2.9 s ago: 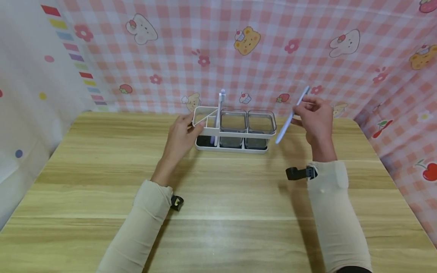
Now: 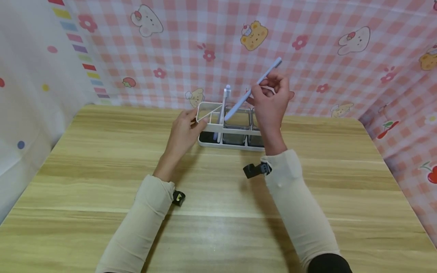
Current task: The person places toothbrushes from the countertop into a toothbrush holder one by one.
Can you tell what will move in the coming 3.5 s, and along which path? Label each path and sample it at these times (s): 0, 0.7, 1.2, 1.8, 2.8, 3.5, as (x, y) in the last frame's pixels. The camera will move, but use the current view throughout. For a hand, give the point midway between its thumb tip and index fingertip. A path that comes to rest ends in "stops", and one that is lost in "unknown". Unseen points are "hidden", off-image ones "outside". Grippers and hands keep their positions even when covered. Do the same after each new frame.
light blue toothbrush: (252, 90) (241, 94) (237, 97) (229, 105) (223, 112) (222, 115)
right hand: (257, 83) (244, 90) (237, 96) (230, 101) (224, 108) (223, 113)

